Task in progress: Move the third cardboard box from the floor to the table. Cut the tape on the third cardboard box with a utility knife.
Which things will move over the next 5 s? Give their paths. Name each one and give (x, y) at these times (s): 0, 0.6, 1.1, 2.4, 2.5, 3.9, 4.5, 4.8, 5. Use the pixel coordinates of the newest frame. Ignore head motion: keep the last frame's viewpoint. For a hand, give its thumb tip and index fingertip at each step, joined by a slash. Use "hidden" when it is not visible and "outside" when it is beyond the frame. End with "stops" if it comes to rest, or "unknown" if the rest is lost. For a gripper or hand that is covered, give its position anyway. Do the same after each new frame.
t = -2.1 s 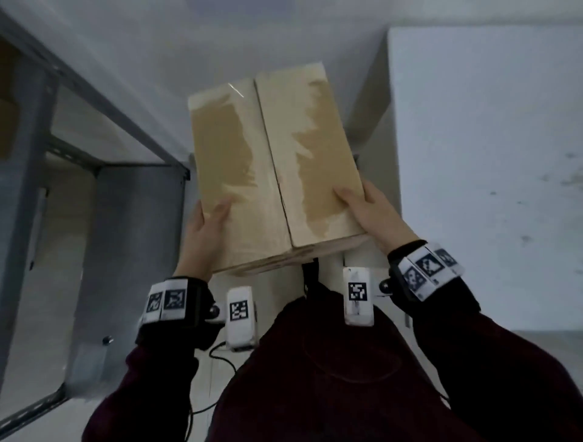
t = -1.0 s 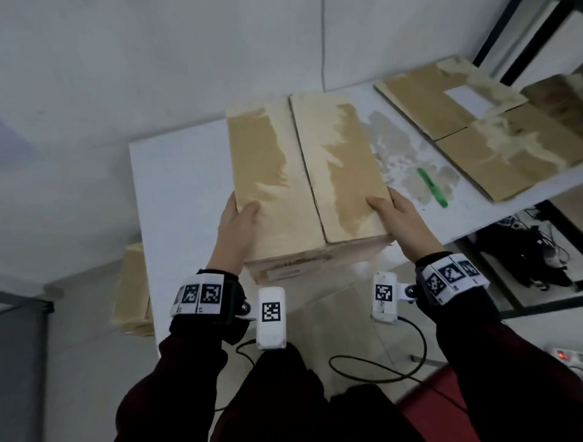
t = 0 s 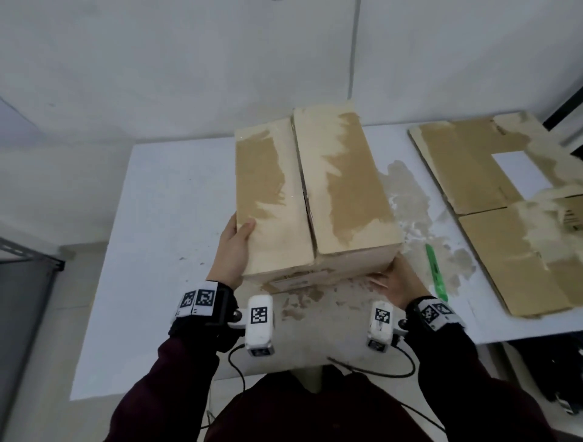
brown cardboard box with white label: (312, 196) (328, 179) (260, 205) (248, 217) (248, 218) (215, 213) (239, 218) (235, 227) (237, 227)
green utility knife: (436, 272) (436, 272) (436, 272) (407, 246) (386, 222) (230, 192) (274, 285) (282, 295) (285, 295)
left hand: (251, 219)/(253, 210) (242, 193)/(235, 194) (207, 210)/(191, 199) (290, 260)/(264, 227) (279, 275)/(261, 230) (200, 240)/(204, 215) (206, 237)/(204, 213) (243, 263)/(252, 255) (251, 260)/(252, 254)
right hand: (384, 249)/(373, 250) (393, 182)/(391, 162) (318, 217)/(337, 195) (407, 258)/(412, 254) (387, 234)/(391, 228) (237, 182)/(234, 185) (283, 285)/(274, 281) (285, 298)/(272, 293) (289, 298)/(278, 292)

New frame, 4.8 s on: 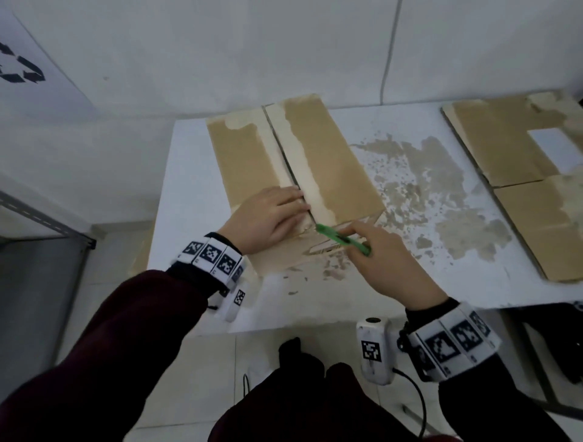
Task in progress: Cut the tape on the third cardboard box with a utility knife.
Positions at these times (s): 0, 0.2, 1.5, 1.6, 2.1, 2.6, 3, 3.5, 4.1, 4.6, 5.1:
green utility knife: (343, 239) (351, 241) (332, 256) (332, 264) (358, 246) (355, 246) (356, 241) (356, 242) (359, 242) (360, 250) (349, 245)
left hand: (303, 212)/(306, 209) (309, 210)/(307, 208) (311, 192)/(306, 198) (313, 196)/(307, 200) (320, 200)/(313, 207) (318, 197)/(314, 203) (325, 197)/(324, 203) (315, 193)/(312, 203) (319, 190)/(312, 206) (318, 191)/(312, 205) (320, 193)/(315, 208)
right hand: (346, 240)/(333, 236) (348, 242)/(337, 237) (326, 255)/(316, 249) (328, 265)/(316, 255) (355, 251)/(339, 235) (349, 254)/(332, 230) (349, 248)/(332, 228) (349, 248)/(332, 226) (357, 245)/(340, 227) (355, 248)/(339, 228) (348, 248)/(334, 229)

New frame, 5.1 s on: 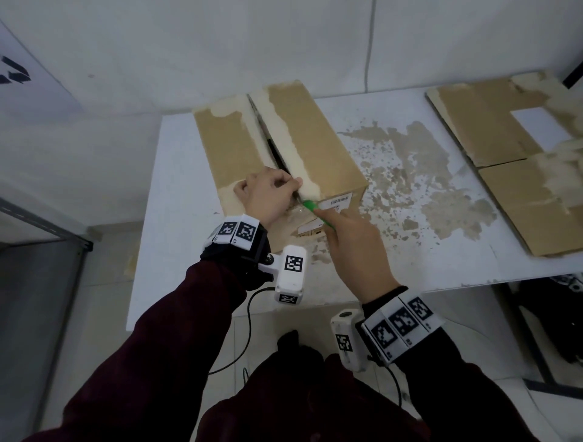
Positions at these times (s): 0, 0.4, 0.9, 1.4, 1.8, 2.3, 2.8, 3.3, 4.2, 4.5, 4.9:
brown cardboard box with white label: (280, 162) (280, 161) (286, 165) (297, 181) (254, 187) (258, 185) (259, 181) (257, 179) stops
green utility knife: (317, 211) (320, 215) (377, 198) (409, 156) (364, 204) (373, 184) (370, 185) (382, 183) (362, 163) (407, 199) (411, 229)
left hand: (301, 175)/(296, 190) (302, 176)/(299, 188) (302, 178)/(291, 189) (229, 159)/(227, 159) (320, 193)/(314, 174) (323, 194)/(310, 189) (321, 168)/(313, 178) (314, 182)/(315, 178) (329, 190)/(320, 160) (335, 188)/(324, 176) (342, 192)/(322, 180)
right hand: (328, 226)/(314, 208) (332, 224)/(314, 204) (393, 205)/(376, 212) (412, 167)/(400, 177) (360, 215)/(351, 220) (371, 195)/(354, 182) (362, 197)/(343, 193) (377, 197)/(361, 187) (369, 178)/(360, 169) (422, 207)/(415, 216) (411, 250)/(419, 235)

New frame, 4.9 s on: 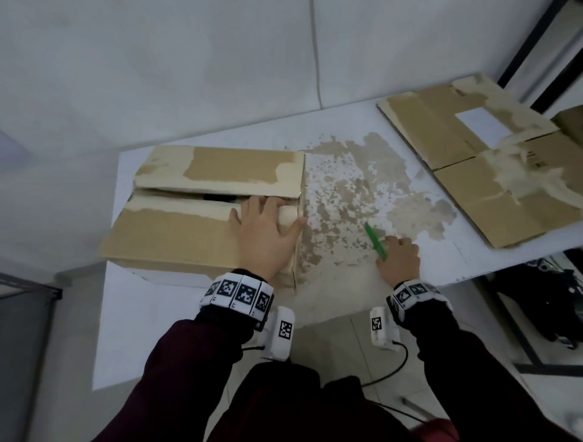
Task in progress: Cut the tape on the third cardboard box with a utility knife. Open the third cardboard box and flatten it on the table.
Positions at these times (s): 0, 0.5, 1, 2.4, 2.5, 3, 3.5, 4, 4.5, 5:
brown cardboard box with white label: (211, 214) (215, 211) (275, 193) (260, 209) (260, 203) (261, 194) (254, 204) (257, 177) (227, 190) (274, 175)
green utility knife: (375, 241) (378, 247) (381, 254) stops
left hand: (301, 214)/(281, 203) (289, 219)/(285, 208) (278, 197)/(248, 201) (217, 250)/(196, 240) (235, 220)/(224, 218) (257, 157)/(223, 127) (232, 138)/(217, 134) (223, 91)/(215, 94) (259, 178)/(176, 131) (241, 202)/(215, 172)
right hand: (382, 259)/(388, 242) (297, 190)/(288, 180) (364, 170)/(355, 148) (339, 254)/(338, 220) (336, 247)/(337, 219) (333, 224)/(328, 212) (332, 223)/(329, 186) (331, 204)/(332, 196) (271, 227)/(247, 207) (353, 177)/(340, 181)

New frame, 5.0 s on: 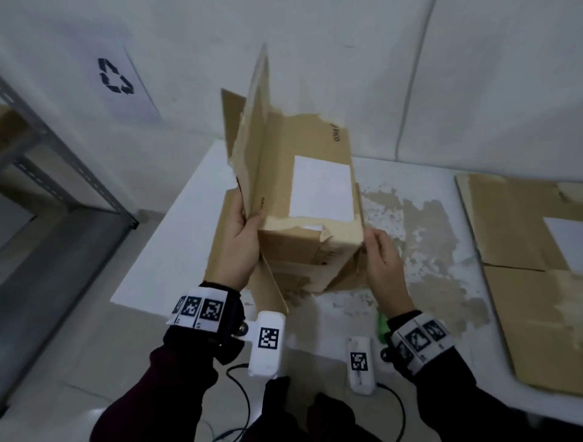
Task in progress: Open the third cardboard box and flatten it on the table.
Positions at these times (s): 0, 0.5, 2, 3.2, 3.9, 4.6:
brown cardboard box with white label: (296, 200) (312, 208) (261, 185) (298, 191) (318, 189) (301, 227)
left hand: (258, 211)/(250, 180) (254, 202)/(201, 146) (313, 187)/(319, 170) (297, 191)/(303, 191) (359, 216)/(354, 189) (323, 257)/(320, 229)
right hand: (367, 230)/(356, 230) (383, 228)/(393, 232) (320, 256)/(331, 273) (404, 172)/(402, 173) (370, 242)/(365, 236) (352, 256)/(364, 239)

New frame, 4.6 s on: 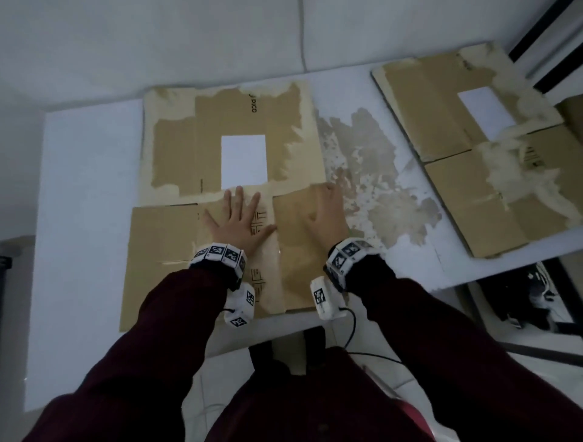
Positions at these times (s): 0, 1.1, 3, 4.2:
brown cardboard box with white label: (235, 200) (242, 203) (495, 147) (514, 146)
left hand: (275, 224)/(257, 192) (192, 185)/(139, 179) (422, 119)/(410, 122) (434, 155)/(423, 150)
right hand: (307, 211)/(311, 186) (305, 181)/(327, 172) (558, 184)/outside (552, 173)/(553, 165)

